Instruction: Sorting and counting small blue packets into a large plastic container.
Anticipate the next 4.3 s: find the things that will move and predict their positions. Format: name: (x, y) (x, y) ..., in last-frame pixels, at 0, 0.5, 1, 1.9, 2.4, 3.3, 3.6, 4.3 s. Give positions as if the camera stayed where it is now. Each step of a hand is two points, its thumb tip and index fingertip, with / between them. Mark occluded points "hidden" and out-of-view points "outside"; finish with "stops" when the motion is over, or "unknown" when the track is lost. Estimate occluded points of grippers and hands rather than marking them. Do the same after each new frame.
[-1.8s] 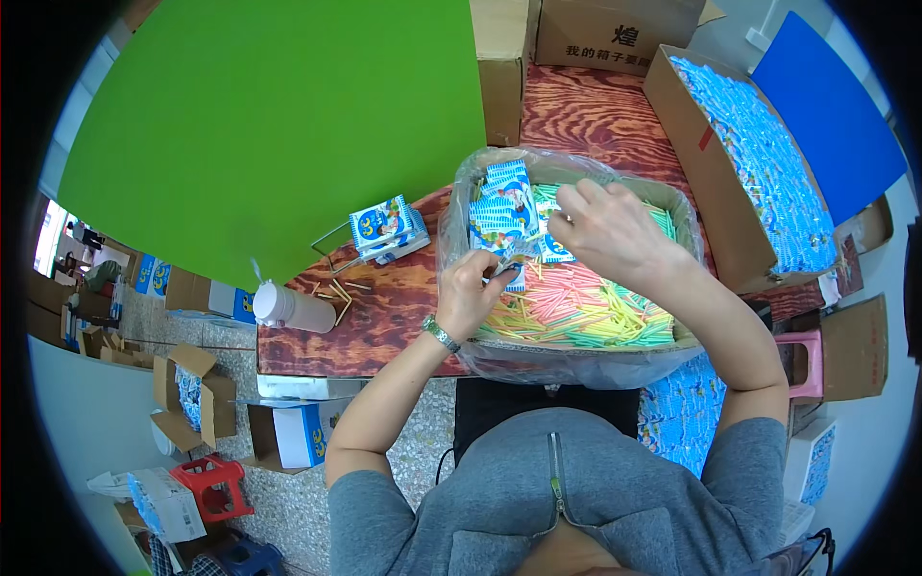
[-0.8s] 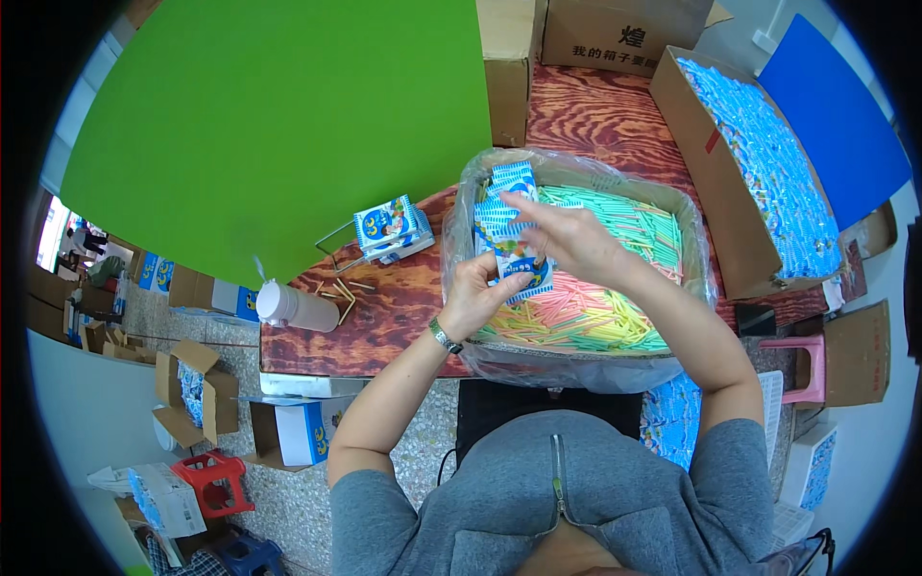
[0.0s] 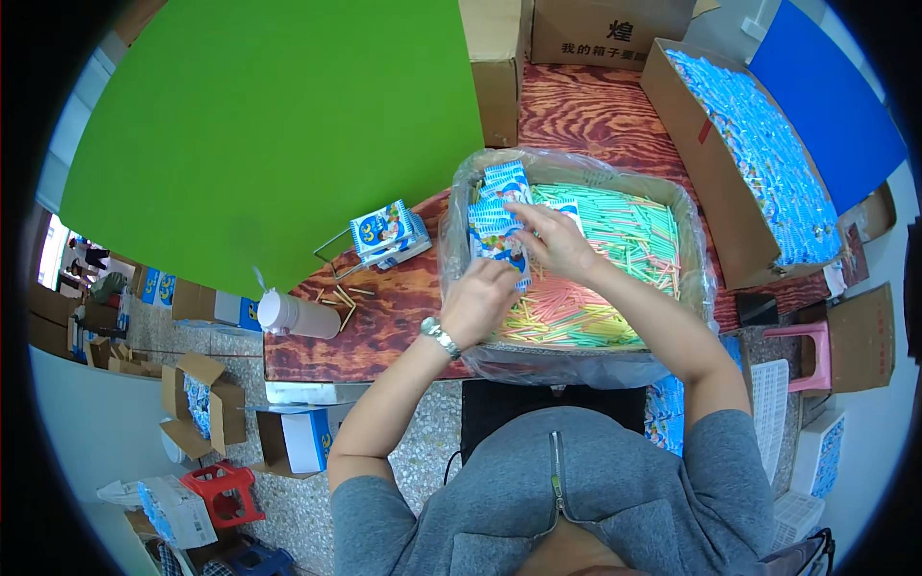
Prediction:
blue and white candy packet: (501, 256) (515, 243) stops
blue and white candy packet: (566, 217) (566, 217) (575, 224) (546, 260) (518, 247) (479, 238) stops
left hand: (515, 288)/(515, 273) (523, 290)/(513, 273) (523, 293)/(518, 270) (523, 270)/(508, 276) (509, 274)/(489, 275) (483, 265)/(472, 260) stops
right hand: (519, 235)/(510, 209) (568, 218)/(587, 194) (582, 214)/(590, 186) (546, 249)/(545, 239) (523, 251)/(519, 242) (498, 340)/(493, 317) (495, 341)/(491, 321) (485, 334)/(490, 320)

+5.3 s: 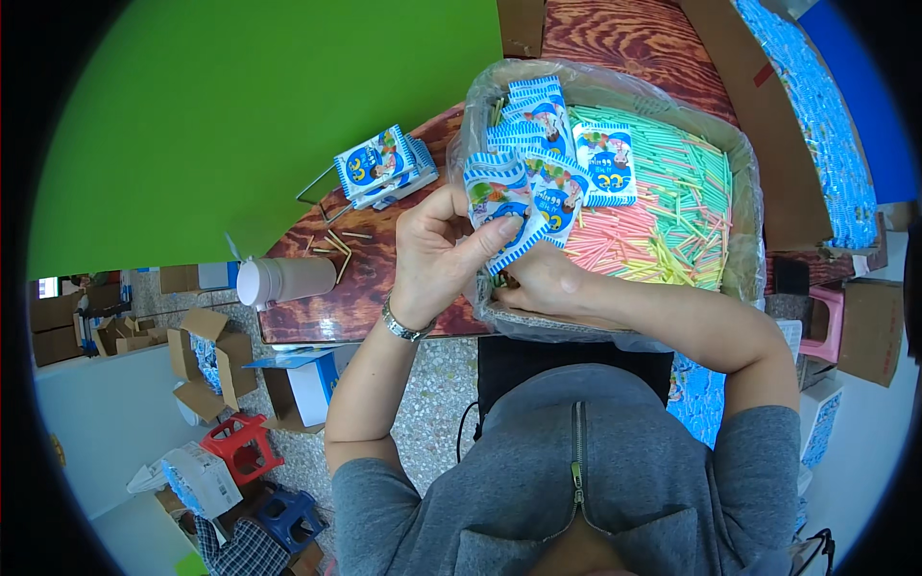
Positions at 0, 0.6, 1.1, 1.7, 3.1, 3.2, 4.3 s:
blue and white candy packet: (503, 209) (501, 212) (497, 205) (609, 268) (616, 261) (617, 259) (587, 206)
bunch of pastel candy sticks: hidden hidden (514, 261) (594, 196) (668, 146) (670, 145) (686, 145)
left hand: (505, 230)/(500, 199) (509, 226)/(496, 218) (503, 218)/(494, 207) (611, 279)/(617, 265) (614, 257)/(622, 246) (613, 258)/(622, 246) (595, 235)/(555, 236)
right hand: (501, 292)/(494, 273) (497, 284)/(486, 259) (501, 278)/(496, 258) (587, 223)/(567, 204) (646, 127)/(650, 146) (647, 123)/(651, 141) (687, 131)/(673, 139)

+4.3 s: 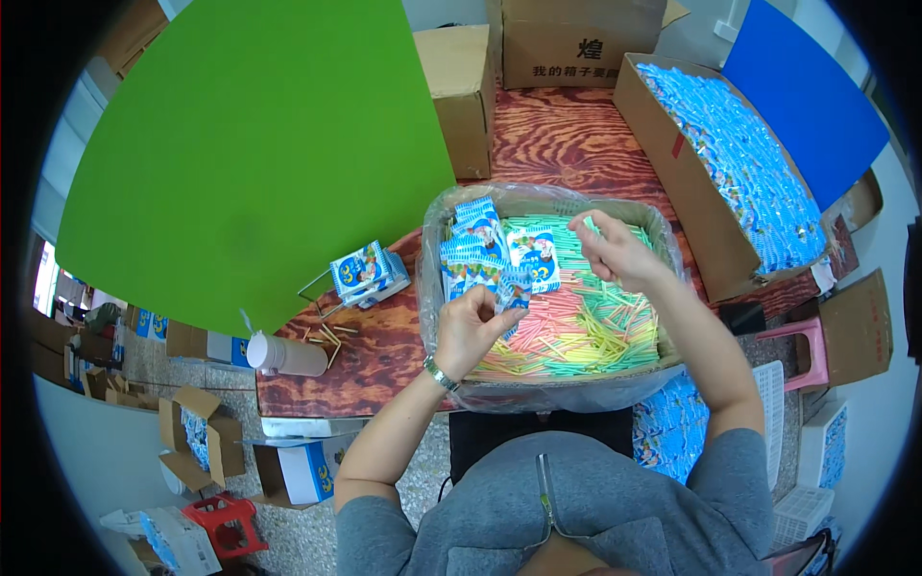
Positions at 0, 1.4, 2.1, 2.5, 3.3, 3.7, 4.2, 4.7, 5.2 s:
blue and white candy packet: (513, 294) (530, 303) (540, 292) (533, 288) (482, 293) (475, 282) hidden hidden hidden
stack of blue candy packets: (474, 243) (474, 243) (474, 243) (474, 243) (474, 243) (474, 243) (475, 257) (487, 288) (481, 298)
left hand: (521, 315)/(491, 319) (539, 327)/(501, 324) (550, 313)/(525, 301) (538, 310)/(525, 294) (489, 327)/(480, 317) (477, 309)/(478, 298) (473, 306)/(475, 289) (473, 312)/(443, 255) (468, 326)/(448, 259)
right hand: (585, 219)/(581, 229) (561, 322)/(491, 250) (567, 315)/(503, 238) (544, 301)/(520, 247) (504, 281)/(510, 264) (481, 275)/(482, 261) (485, 229)/(495, 216) (496, 259)/(488, 255) (507, 332)/(482, 273)

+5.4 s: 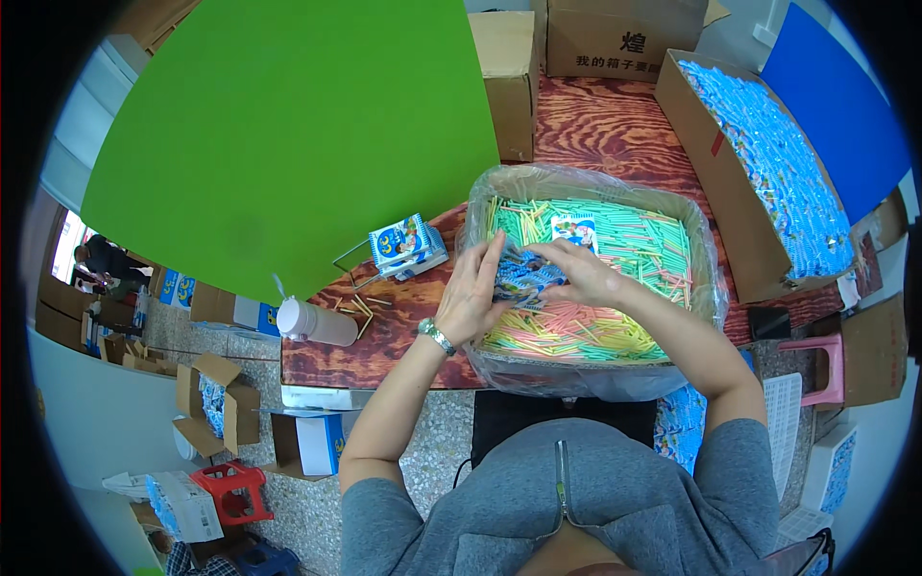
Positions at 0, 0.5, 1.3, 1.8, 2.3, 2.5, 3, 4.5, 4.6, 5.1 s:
stack of blue candy packets: (524, 274) (539, 259) (503, 269) (532, 223) (387, 338) (381, 360) (405, 347) (554, 423) (619, 438) (655, 463)
left hand: (505, 303)/(502, 233) (508, 299)/(514, 254) (499, 297)/(463, 224) (536, 259)/(483, 180) (415, 362)/(385, 299) (403, 380)/(376, 329) (419, 379)/(399, 324) (528, 432)/(535, 366) (570, 445)/(600, 384) (600, 427)/(624, 390)
right hand: (547, 300)/(526, 251) (567, 240)/(561, 207) (532, 308)/(514, 236) (541, 261)/(541, 179) (423, 362)/(416, 272) (408, 379)/(400, 315) (427, 378)/(427, 308) (526, 444)/(549, 383) (576, 452)/(609, 403) (632, 464)/(655, 461)

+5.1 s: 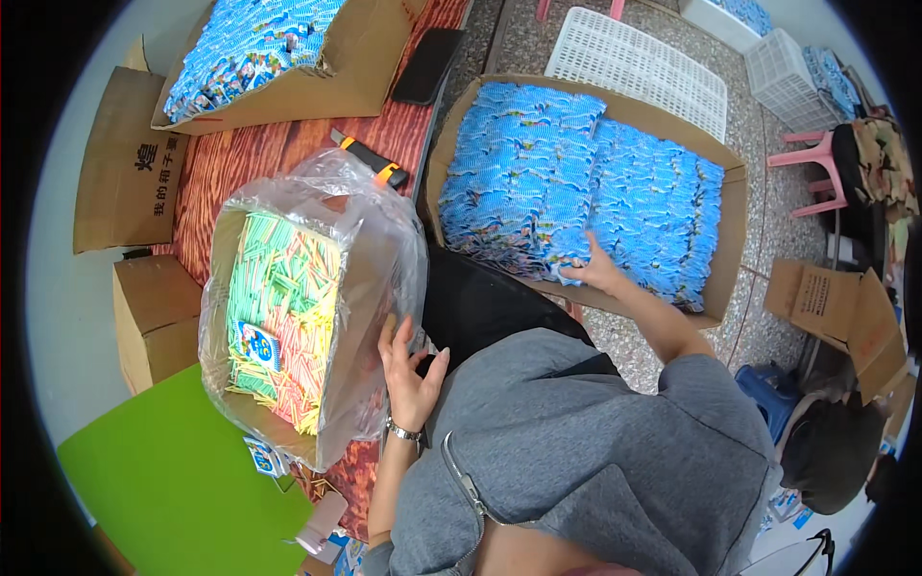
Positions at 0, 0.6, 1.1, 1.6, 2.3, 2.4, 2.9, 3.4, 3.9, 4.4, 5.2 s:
blue and white candy packet: (259, 346) (259, 346) (259, 346) (259, 346) (259, 346) (259, 346) (259, 346) (259, 346) (259, 346) (256, 334) (210, 381)
left hand: (446, 354)/(409, 316) (452, 361)/(418, 323) (450, 362)/(417, 326) (449, 360)/(420, 326) (448, 358)/(423, 326) (444, 363)/(418, 332) (445, 360)/(421, 330) (425, 402)/(423, 398) (352, 435)/(343, 434) (305, 437)/(306, 438) (225, 359)/(237, 353)
right hand: (563, 270)/(580, 231) (544, 271)/(568, 233) (553, 260)/(593, 229) (568, 226)/(570, 229) (575, 229)/(582, 230) (575, 228)/(584, 227) (584, 208)/(593, 210) (559, 132)/(560, 124) (249, 311)/(239, 287) (252, 305)/(242, 288) (203, 356)/(205, 344)

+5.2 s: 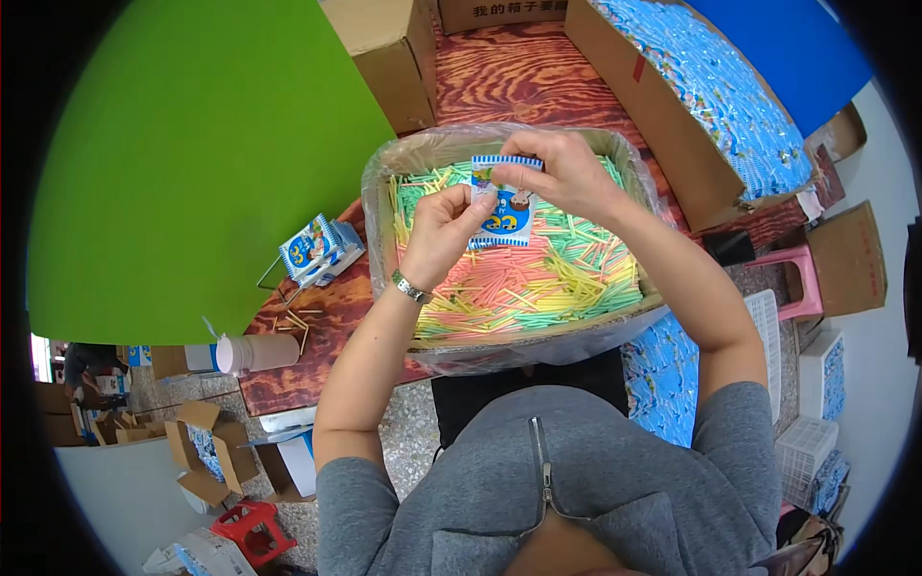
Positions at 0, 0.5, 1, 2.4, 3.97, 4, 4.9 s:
blue and white candy packet: (503, 202) (497, 211) (466, 221) (454, 216) (439, 192) (438, 190) (448, 238)
bunch of pastel candy sticks: hidden hidden (552, 299) hidden (480, 282) (482, 283) (467, 226)
left hand: (491, 195)/(495, 204) (506, 218)/(481, 227) (470, 234)/(449, 246) (468, 231)/(450, 243) (468, 202)/(449, 226) (468, 201)/(448, 225) (471, 246)/(444, 242)
right hand: (499, 170)/(503, 164) (502, 189)/(494, 174) (560, 312)/(554, 296) (503, 295)/(503, 284) (470, 274)/(469, 287) (470, 273)/(469, 288) (482, 232)/(476, 193)

